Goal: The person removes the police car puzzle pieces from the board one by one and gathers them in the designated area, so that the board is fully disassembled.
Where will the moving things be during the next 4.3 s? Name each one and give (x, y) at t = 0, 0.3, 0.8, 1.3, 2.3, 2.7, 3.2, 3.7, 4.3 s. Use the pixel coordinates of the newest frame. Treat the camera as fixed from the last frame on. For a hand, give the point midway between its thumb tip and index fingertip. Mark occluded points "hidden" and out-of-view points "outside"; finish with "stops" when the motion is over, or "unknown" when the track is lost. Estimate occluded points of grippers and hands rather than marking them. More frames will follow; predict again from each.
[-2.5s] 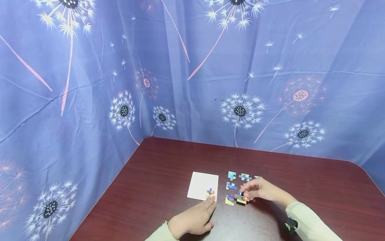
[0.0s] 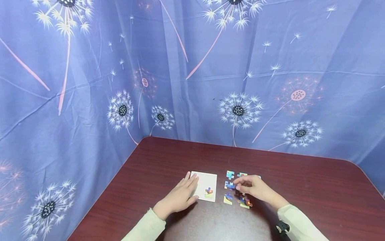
yellow and blue corner puzzle piece: (209, 193) (209, 193) (209, 193) (209, 193) (208, 193) (210, 191) (221, 187) (239, 190) (257, 201)
right hand: (237, 186) (226, 184) (215, 188) (213, 193) (212, 190) (212, 188) (223, 184) (242, 185) (260, 195)

